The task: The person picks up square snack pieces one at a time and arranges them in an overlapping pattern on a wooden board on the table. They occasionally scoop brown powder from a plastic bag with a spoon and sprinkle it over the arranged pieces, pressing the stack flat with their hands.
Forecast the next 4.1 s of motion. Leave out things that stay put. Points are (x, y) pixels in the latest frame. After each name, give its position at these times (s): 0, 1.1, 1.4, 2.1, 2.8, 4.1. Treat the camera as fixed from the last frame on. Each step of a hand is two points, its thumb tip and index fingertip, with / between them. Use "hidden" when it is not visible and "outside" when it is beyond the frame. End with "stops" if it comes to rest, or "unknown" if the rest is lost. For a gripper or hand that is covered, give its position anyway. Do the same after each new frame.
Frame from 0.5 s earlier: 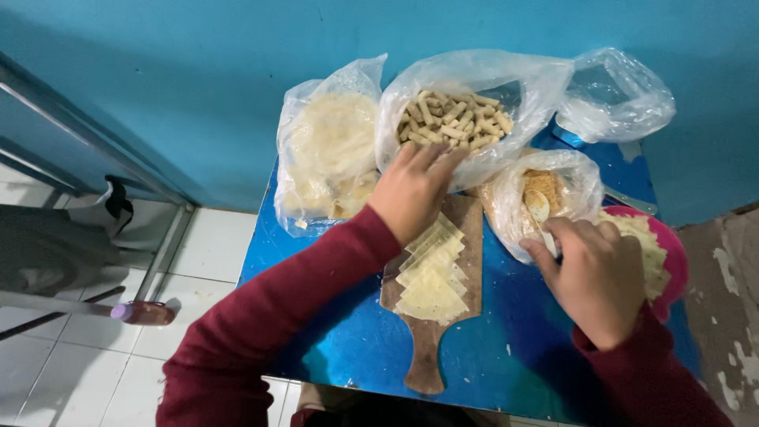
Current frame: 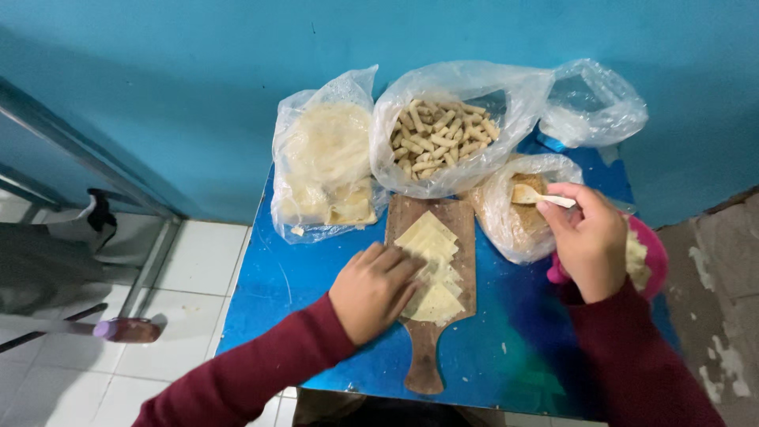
white plastic spoon: (541, 197) (562, 194) (545, 244) (461, 312) (454, 323) (516, 209)
square pale yellow pastry wrapper: (435, 304) (435, 304) (435, 304) (435, 304) (443, 329) (439, 301)
left hand: (417, 283)/(419, 266) (406, 315)/(396, 308) (408, 327)/(398, 321) (416, 334)/(411, 315) (416, 338)/(415, 309) (419, 296)/(425, 271)
right hand: (543, 205)/(552, 193) (604, 195)/(592, 191) (593, 245)/(573, 241) (498, 337)/(485, 327) (496, 356)/(477, 343) (450, 295)/(454, 286)

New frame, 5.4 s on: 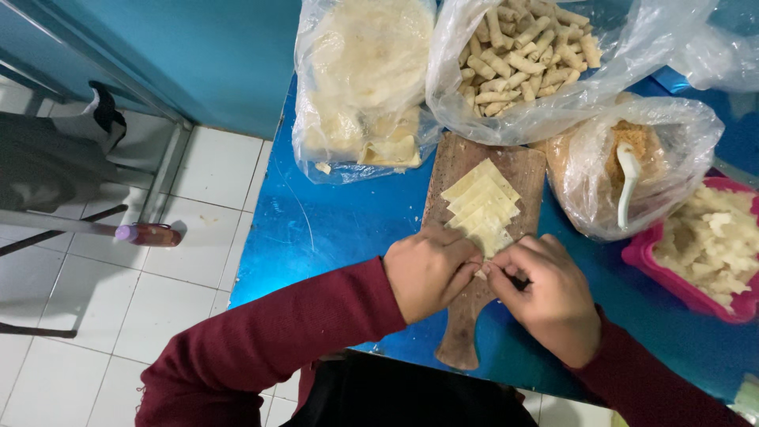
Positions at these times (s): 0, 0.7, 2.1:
right hand: (490, 271)/(498, 267) (485, 283)/(485, 264) (486, 266)/(483, 250)

